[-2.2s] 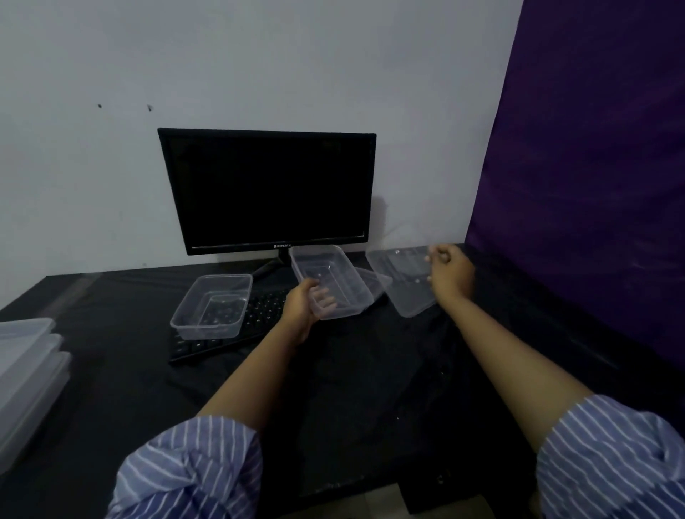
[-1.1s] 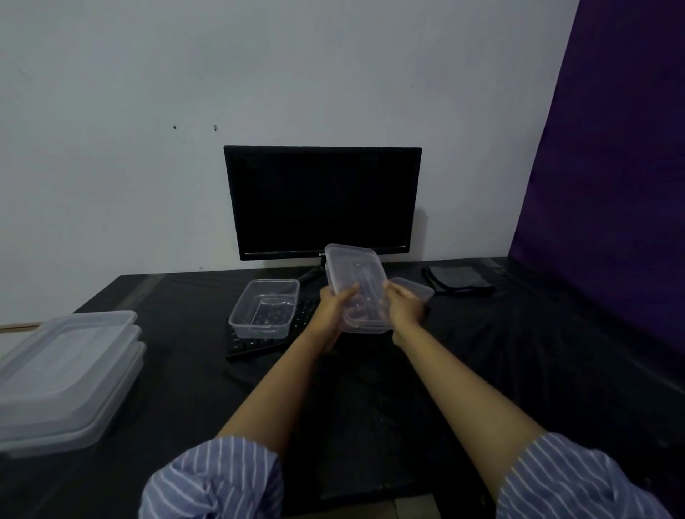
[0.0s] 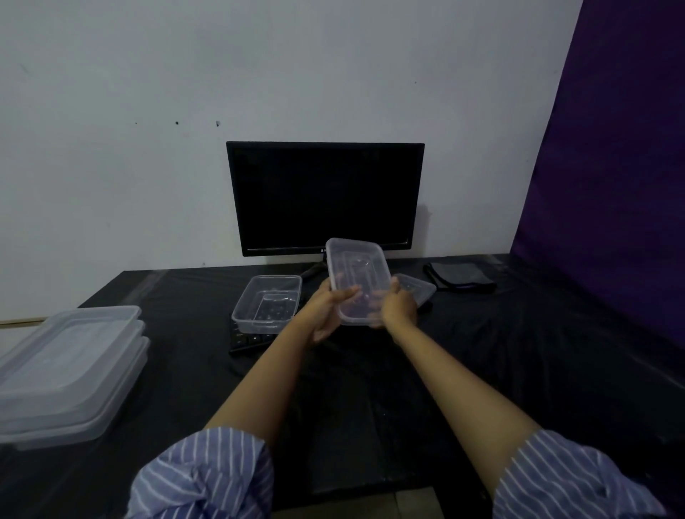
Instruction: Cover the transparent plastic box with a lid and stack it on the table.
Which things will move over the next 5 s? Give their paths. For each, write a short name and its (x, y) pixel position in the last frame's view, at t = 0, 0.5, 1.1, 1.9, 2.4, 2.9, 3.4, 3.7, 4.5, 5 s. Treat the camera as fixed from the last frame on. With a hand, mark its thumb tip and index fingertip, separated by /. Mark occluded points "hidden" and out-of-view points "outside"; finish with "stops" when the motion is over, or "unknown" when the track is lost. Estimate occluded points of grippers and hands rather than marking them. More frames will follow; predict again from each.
transparent plastic box: (359, 287) (343, 298) (358, 321) (334, 312) (264, 297) (110, 306) (61, 333) (69, 333) (57, 341) (57, 341)
transparent plastic lid: (360, 279) (343, 295) (358, 319) (334, 309) (263, 288) (105, 286) (56, 315) (67, 318) (53, 325) (53, 325)
left hand: (364, 295)/(356, 280) (314, 245)/(335, 275) (335, 264)/(352, 289) (305, 250)/(323, 282) (236, 252)/(256, 274) (60, 267)/(73, 281) (5, 311)/outside (18, 319)/(7, 327) (132, 252)/(138, 252) (239, 304)/(233, 317)
right hand: (397, 272)/(376, 296) (373, 280)/(353, 308) (370, 262)/(361, 302) (351, 250)/(335, 297) (296, 236)/(275, 278) (145, 269)/(147, 281) (98, 308)/(110, 309) (107, 313)/(123, 315) (227, 273)/(229, 291) (291, 298)/(300, 306)

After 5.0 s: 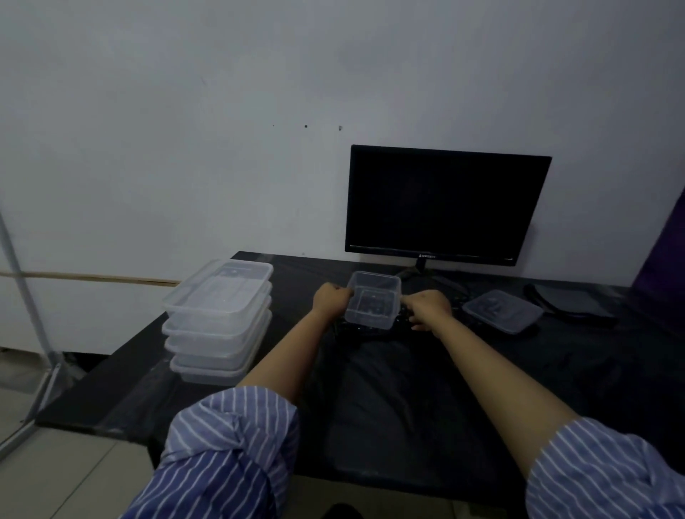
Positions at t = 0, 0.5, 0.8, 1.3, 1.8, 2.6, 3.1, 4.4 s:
transparent plastic box: (374, 300) (380, 290) (398, 285) (427, 296) (416, 302) (382, 280) (383, 282) (402, 317)
transparent plastic lid: (502, 311) (502, 311) (502, 311) (497, 310) (483, 282) (384, 269) (380, 274) (400, 315)
left hand: (349, 295)/(345, 305) (353, 289)/(352, 300) (381, 283)/(384, 288) (408, 290)/(408, 292) (400, 287)/(401, 291) (357, 264)/(377, 274) (381, 282)/(385, 282) (393, 249)/(383, 280)
right hand: (398, 297)/(404, 306) (406, 298)/(406, 296) (433, 289)/(427, 294) (496, 332)/(497, 320) (507, 295)/(500, 291) (411, 302)/(407, 289) (412, 298)/(408, 293) (421, 256)/(407, 292)

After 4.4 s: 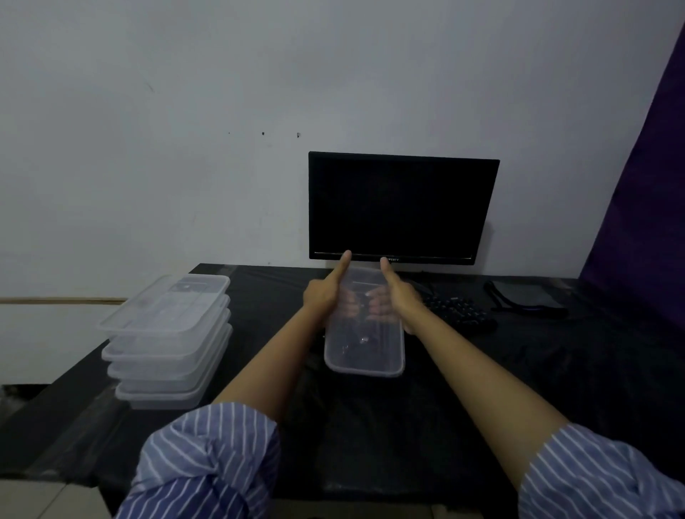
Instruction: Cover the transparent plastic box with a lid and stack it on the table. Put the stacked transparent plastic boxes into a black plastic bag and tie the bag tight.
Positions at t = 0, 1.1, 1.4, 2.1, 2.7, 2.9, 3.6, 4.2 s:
transparent plastic box: (364, 322) (350, 309) (344, 302) (193, 274) (171, 295) stops
transparent plastic lid: (364, 320) (349, 306) (342, 298) (192, 260) (168, 282) stops
left hand: (351, 255)/(345, 287) (328, 246)/(323, 274) (309, 239)/(334, 274) (165, 255)/(154, 260) (126, 252)/(135, 265) (98, 240)/(118, 245) outside outside
right hand: (380, 260)/(368, 297) (379, 267)/(356, 317) (370, 258)/(352, 303) (228, 259)/(235, 272) (225, 265)/(224, 282) (240, 248)/(238, 259) outside outside

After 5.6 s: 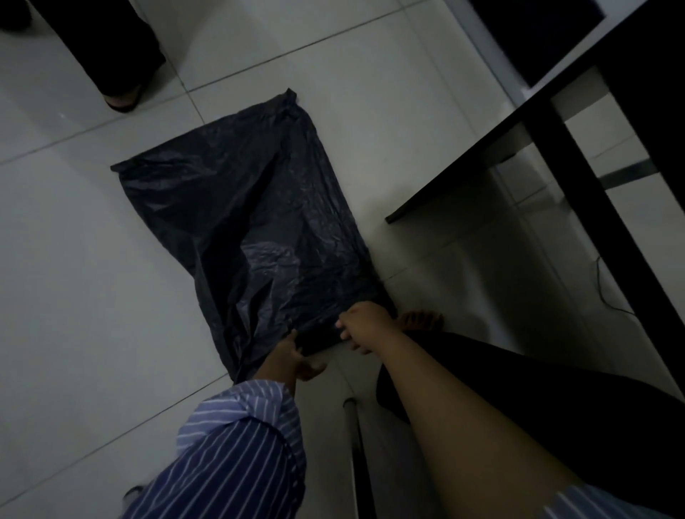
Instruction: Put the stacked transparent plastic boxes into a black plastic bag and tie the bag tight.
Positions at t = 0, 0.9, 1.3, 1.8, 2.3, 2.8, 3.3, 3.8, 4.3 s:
black plastic bag: (257, 235) (243, 247) (212, 422) hidden hidden hidden hidden hidden hidden
left hand: (305, 324)/(311, 351) (239, 314)/(263, 322) (207, 330)/(194, 347) (523, 292)/(383, 289) (394, 243)/(415, 242) (574, 192)/(582, 338) (477, 235)/(446, 275) (229, 2)/outside (350, 321)/(281, 28)
right hand: (341, 313)/(342, 327) (332, 278)/(386, 288) (304, 315)/(357, 335) (344, 498)/(409, 420) (660, 474)/(488, 392) (535, 412)/(544, 319) (593, 339)/(527, 317) (609, 380)/(556, 321) (507, 374)/(617, 290)

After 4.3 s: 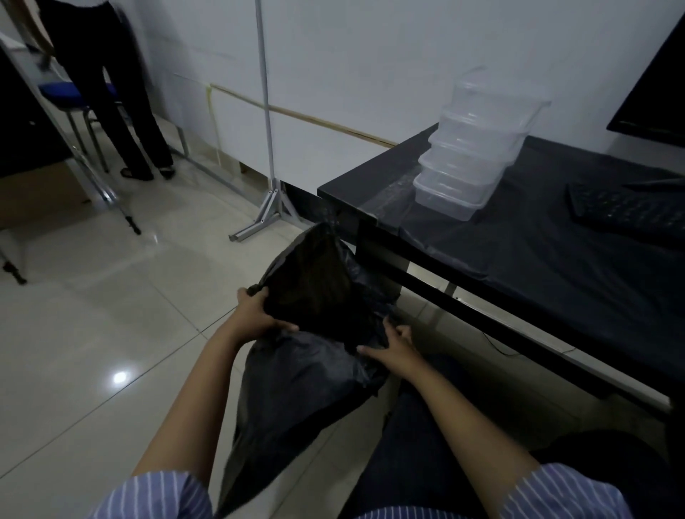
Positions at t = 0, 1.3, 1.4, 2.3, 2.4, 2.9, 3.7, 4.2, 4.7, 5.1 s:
transparent plastic box: (482, 135) (482, 135) (482, 135) (482, 135) (482, 135) (482, 135) (482, 135) (482, 135) (480, 122) (486, 61)
transparent plastic lid: (484, 122) (484, 122) (484, 122) (484, 122) (484, 122) (484, 122) (484, 122) (484, 122) (473, 117) (464, 69)
transparent plastic box: (496, 105) (496, 105) (496, 105) (481, 31) (438, 69) (326, 279) hidden hidden hidden hidden
transparent plastic lid: (499, 89) (499, 89) (499, 89) (473, 28) (432, 68) (324, 277) hidden hidden hidden hidden
black plastic bag: (308, 353) (313, 322) (314, 317) (318, 320) (312, 319) (290, 336) (303, 353) (320, 321) (341, 306) (332, 318)
left hand: (299, 328)/(273, 291) (289, 213)/(294, 216) (291, 200)/(304, 217) (310, 239)/(286, 203) (292, 208)/(290, 200) (252, 200)/(280, 198) (257, 214)/(292, 230) (274, 174)/(309, 195) (295, 161)/(324, 186) (279, 174)/(312, 196)
right hand: (359, 349)/(389, 318) (446, 92)/(440, 104) (493, 78)/(513, 74) (521, 62)/(551, 25) (485, 85)/(501, 48) (357, 254)/(345, 243) (346, 270)/(332, 278) (415, 124)/(406, 138) (500, 109)/(515, 139) (488, 80)/(519, 45)

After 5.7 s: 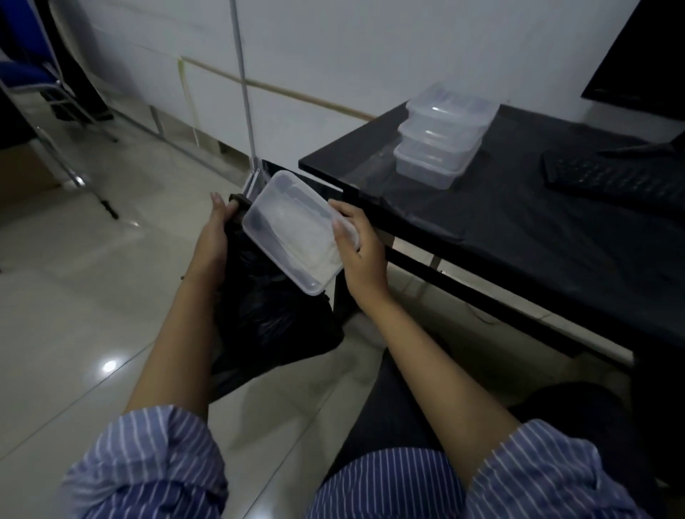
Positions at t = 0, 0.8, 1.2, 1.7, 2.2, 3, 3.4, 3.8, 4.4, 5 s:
transparent plastic box: (300, 233) (291, 297) (289, 301) hidden hidden hidden hidden hidden hidden hidden
transparent plastic lid: (299, 230) (292, 295) (290, 300) hidden hidden hidden hidden hidden hidden hidden
lidded transparent plastic box: (451, 114) (451, 114) (451, 114) (451, 114) (451, 114) (451, 114) (451, 114) (451, 114) (448, 94) (292, 253)
black plastic bag: (270, 316) (276, 339) (277, 339) (266, 318) (250, 314) (298, 329) (335, 322) (367, 319) (379, 320) (336, 333)
left hand: (219, 191)/(254, 200) (259, 217)/(284, 228) (240, 201)/(278, 222) (186, 183)/(259, 203) (139, 179)/(220, 196) (249, 260)/(263, 279) (285, 221)/(282, 233) (396, 99)/(383, 135) (390, 72)/(386, 90) (245, 221)/(260, 231)
right hand: (336, 222)/(331, 207) (315, 265)/(323, 272) (317, 250)/(313, 276) (317, 303)/(329, 297) (319, 318)/(322, 321) (351, 246)/(341, 260) (394, 235)/(379, 250) (404, 238)/(389, 252) (418, 224)/(399, 234) (396, 209)/(380, 234)

